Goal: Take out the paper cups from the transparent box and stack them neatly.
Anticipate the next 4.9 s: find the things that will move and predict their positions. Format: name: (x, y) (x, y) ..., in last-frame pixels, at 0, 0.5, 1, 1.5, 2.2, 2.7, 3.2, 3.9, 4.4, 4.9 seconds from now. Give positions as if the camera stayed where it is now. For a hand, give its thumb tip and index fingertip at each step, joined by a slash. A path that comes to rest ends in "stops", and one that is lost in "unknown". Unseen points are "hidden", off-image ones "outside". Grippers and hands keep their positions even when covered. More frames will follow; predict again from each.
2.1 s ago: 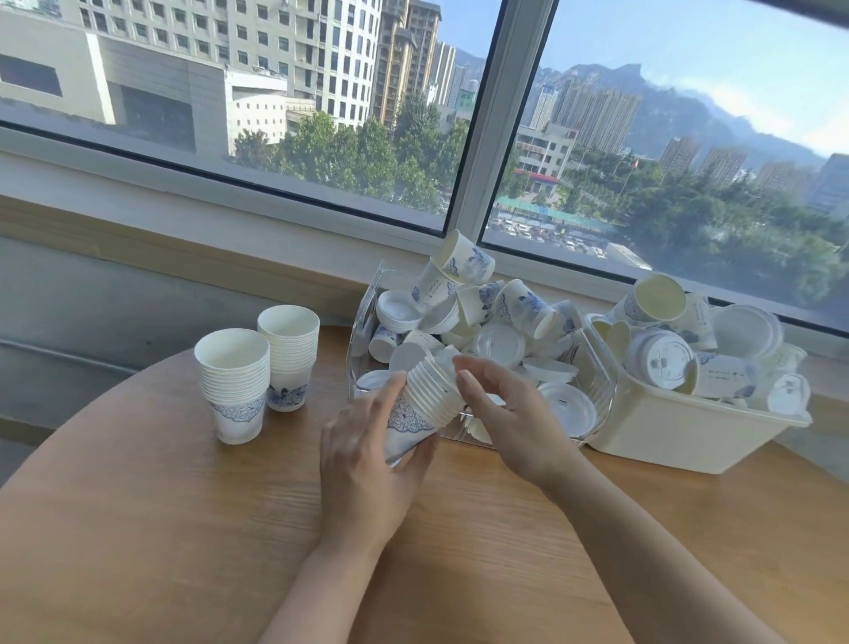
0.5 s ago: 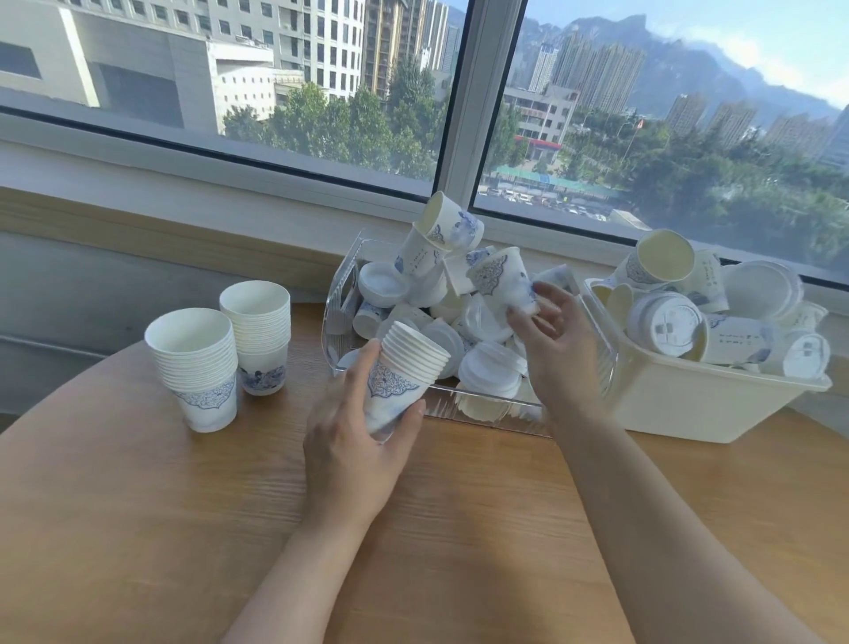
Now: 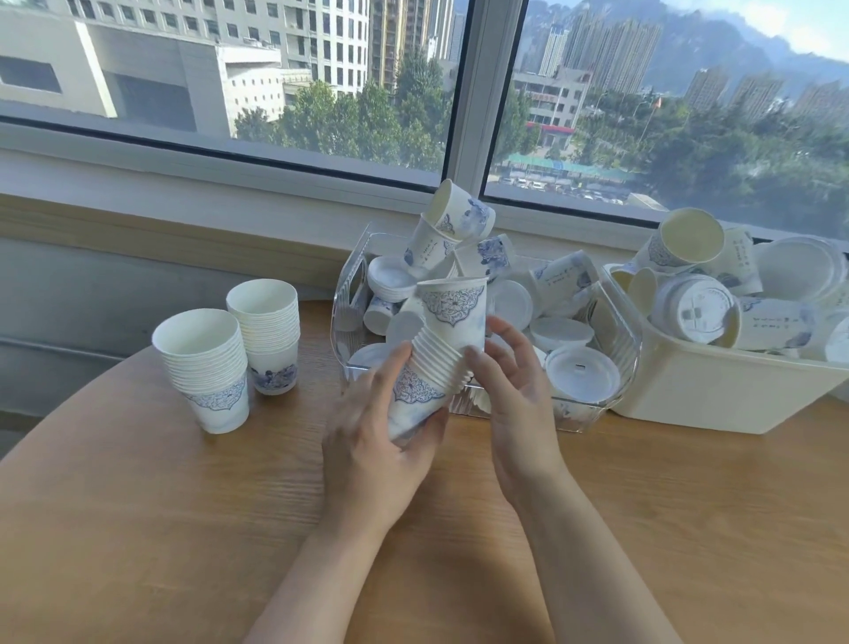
stack of blue-patterned paper cups: (423, 381) (428, 386) (428, 378) (424, 373) (442, 383) (441, 382) (439, 379) (444, 387) (433, 385) (349, 408)
paper cup with blue ornament: (451, 311) (469, 315) hidden hidden hidden hidden hidden hidden hidden hidden
paper cup with blue flowers: (564, 283) (564, 283) (564, 283) (564, 283) (550, 287) (547, 307) (542, 295) (491, 315) hidden hidden
left hand: (443, 407)/(404, 348) (440, 414)/(409, 351) (439, 412)/(406, 347) (441, 405)/(401, 341) (453, 423)/(420, 354) (452, 422)/(420, 353) (452, 418)/(417, 349) (450, 423)/(427, 354) (444, 425)/(415, 353) (370, 437)/(311, 373)
right hand: (469, 354)/(481, 322) (476, 354)/(514, 282) (487, 337)/(464, 330) (497, 328)/(497, 305) (569, 277)/(598, 243) (545, 320)/(555, 292) (549, 301)/(567, 272) (515, 326)/(520, 286) (486, 337)/(473, 320) (429, 378)/(422, 351)

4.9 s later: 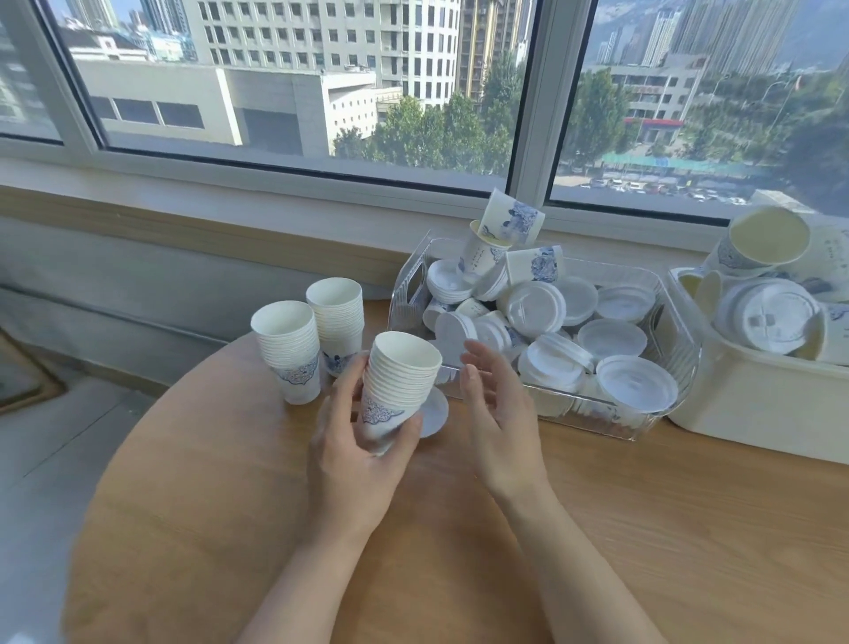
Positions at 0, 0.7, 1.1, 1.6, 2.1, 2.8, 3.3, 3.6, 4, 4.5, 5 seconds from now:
stack of blue-patterned paper cups: (394, 389) (347, 373) (347, 362) stops
paper cup with blue flowers: (511, 219) (511, 219) (511, 219) (511, 219) (511, 219) (507, 215) (512, 217) (481, 256) (449, 282) (462, 311) (460, 312)
paper cup with blue print and text: (483, 251) (483, 251) (483, 251) (483, 251) (483, 251) (483, 251) (483, 251) (483, 251) (483, 251) (480, 247) (497, 237)
left hand: (412, 416)/(364, 356) (359, 412)/(327, 377) (364, 409)/(353, 405) (399, 408)/(388, 373) (458, 351)/(450, 311) (478, 334)/(456, 291) (481, 330)/(456, 291) (476, 310)/(441, 274) (466, 303)/(424, 266) (478, 326)/(445, 284) (478, 324)/(442, 284)
right hand: (466, 368)/(461, 344) (400, 427)/(392, 393) (394, 429)/(388, 394) (426, 424)/(426, 385) (515, 310)/(519, 279) (531, 230)/(544, 192) (523, 235)/(545, 206) (499, 294)/(514, 252) (481, 330)/(479, 279) (506, 253)/(499, 227) (535, 237)/(525, 227)

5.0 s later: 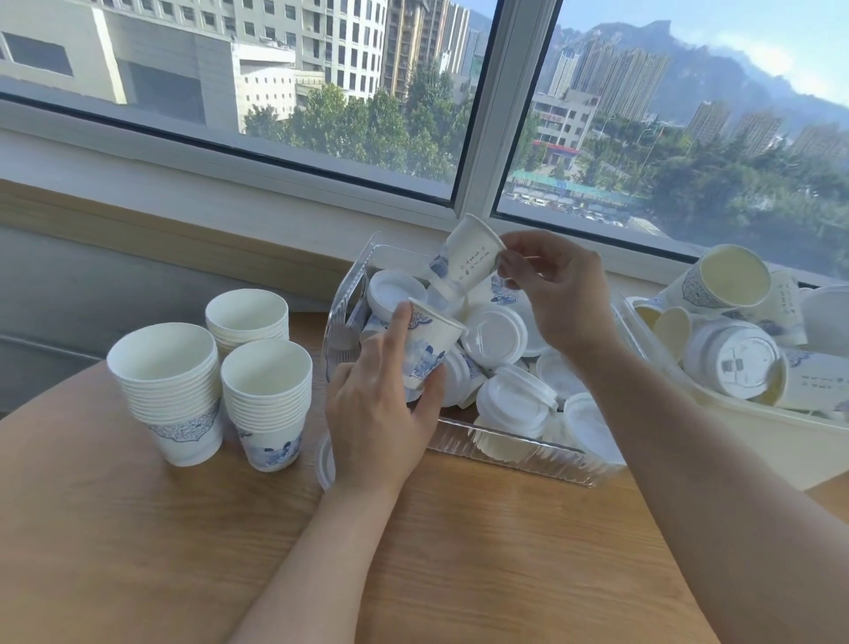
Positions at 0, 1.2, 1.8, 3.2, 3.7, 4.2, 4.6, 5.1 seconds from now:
paper cup with blue flowers: (421, 345) (430, 344) (430, 344) (426, 348) (431, 346) (419, 370) (415, 364) (411, 359)
paper cup with blue flowers: (496, 288) (492, 288) (502, 293) (449, 284) hidden hidden hidden hidden
left hand: (439, 358)/(395, 306) (439, 362)/(402, 307) (439, 363)/(403, 306) (444, 361)/(406, 305) (443, 361)/(403, 304) (445, 370)/(393, 305) (439, 359)/(380, 302) (429, 367)/(377, 315)
right hand: (507, 257)/(498, 245) (508, 300)/(500, 258) (515, 311)/(521, 285) (474, 296)/(472, 255) (472, 297)/(462, 277) (478, 349)/(465, 331) (498, 357)/(476, 338) (470, 344)/(436, 327)

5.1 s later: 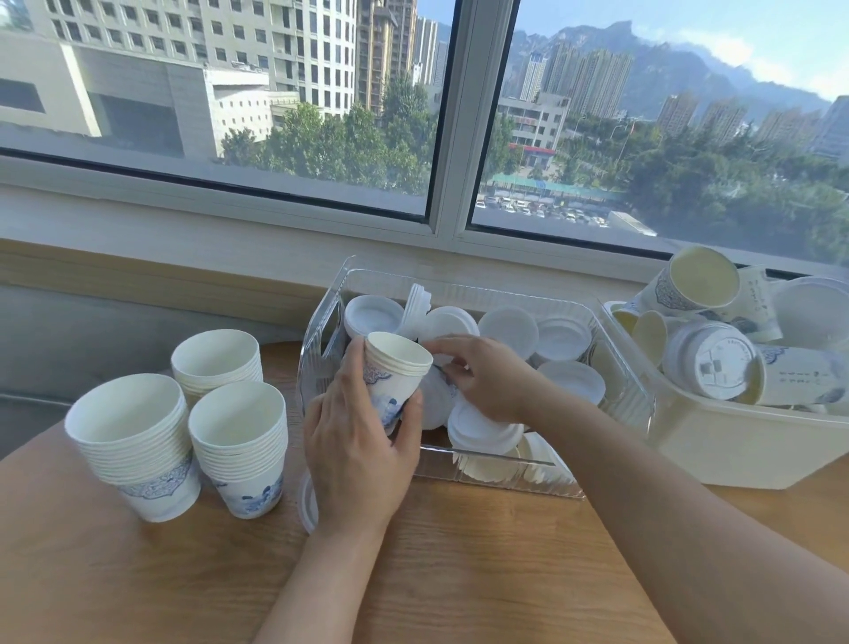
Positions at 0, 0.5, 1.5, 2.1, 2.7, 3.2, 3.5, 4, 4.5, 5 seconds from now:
paper cup with blue flowers: (389, 388) (388, 386) (390, 385) (392, 384) (399, 390) (395, 389) (394, 389) (392, 388) (392, 389) (422, 432)
nested pair of paper cups: hidden hidden (449, 357) (466, 325) (424, 340) hidden hidden hidden hidden hidden
paper cup with blue flowers: hidden hidden hidden hidden (363, 342) (363, 342) (363, 342) (368, 337) (391, 279) (459, 346)
left hand: (409, 393)/(352, 345) (409, 394)/(352, 343) (411, 391)/(355, 343) (414, 387)/(355, 341) (421, 392)/(368, 337) (417, 394)/(367, 337) (416, 393)/(362, 339) (417, 392)/(357, 341) (419, 396)/(358, 347) (454, 434)/(386, 366)
right hand: (452, 364)/(416, 349) (454, 361)/(413, 347) (476, 361)/(453, 325) (492, 332)/(487, 323) (463, 345)/(446, 350) (426, 340)/(414, 322) (418, 319)/(410, 300) (402, 310)/(378, 307) (425, 269)/(414, 255) (506, 346)/(489, 333)

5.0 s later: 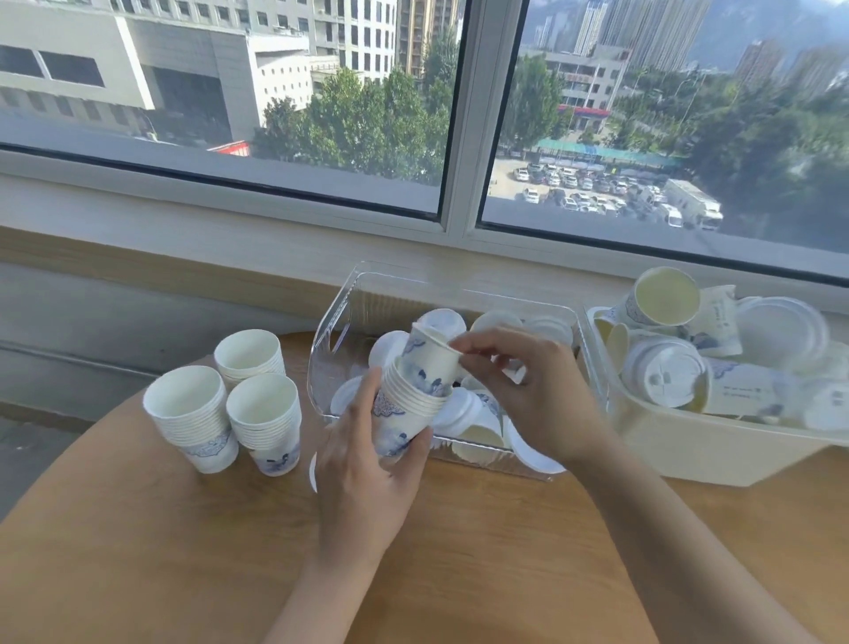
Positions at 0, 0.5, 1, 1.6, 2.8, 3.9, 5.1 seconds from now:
paper cup with blue flowers: (398, 424) (429, 500) (406, 481) (423, 478) (434, 486) (413, 473) (428, 479)
paper cup with blue ornament: (479, 436) (479, 436) (479, 436) (495, 387) hidden hidden hidden
left hand: (424, 426)/(373, 370) (457, 510)/(417, 441) (434, 491)/(388, 430) (445, 493)/(412, 426) (457, 498)/(425, 433) (438, 483)/(400, 420) (452, 494)/(418, 424)
right hand: (468, 359)/(453, 348) (474, 457)/(467, 436) (509, 463)/(483, 440) (509, 423)/(520, 385) (458, 484)/(458, 424) (508, 456)/(493, 433) (523, 447)/(511, 426)

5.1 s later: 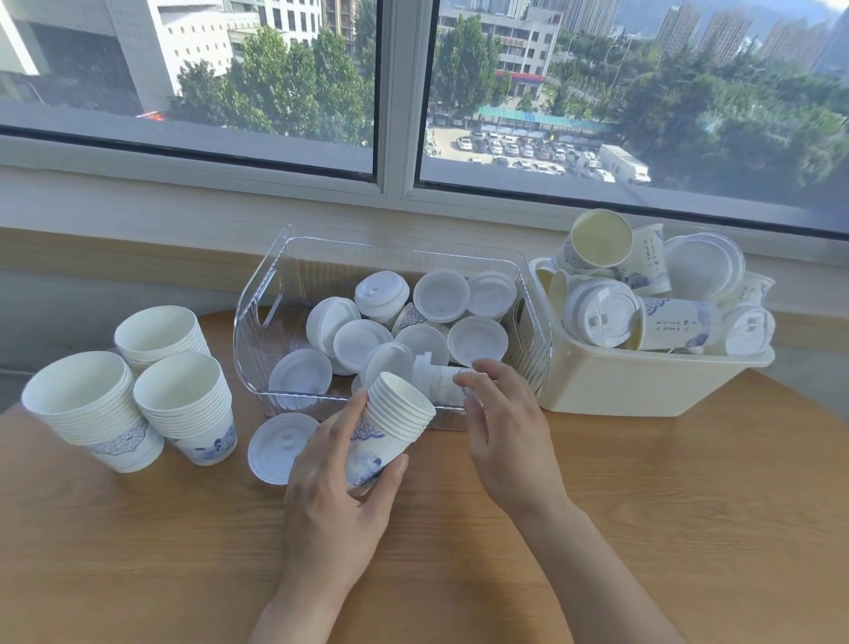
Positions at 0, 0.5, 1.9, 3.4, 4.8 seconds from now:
paper cup with blue flowers: (375, 445) (376, 446) (377, 448) (366, 447) (319, 430)
paper cup with blue print and text: (410, 319) (410, 319) (410, 319) hidden (364, 291)
left hand: (401, 456)/(361, 389) (401, 457)/(361, 390) (406, 463)/(370, 397) (398, 453)/(355, 391) (352, 433)/(303, 380)
right hand: (472, 402)/(460, 383) (472, 404)/(463, 392) (427, 401)/(411, 380) (447, 324)/(428, 295) (399, 300)/(374, 294)

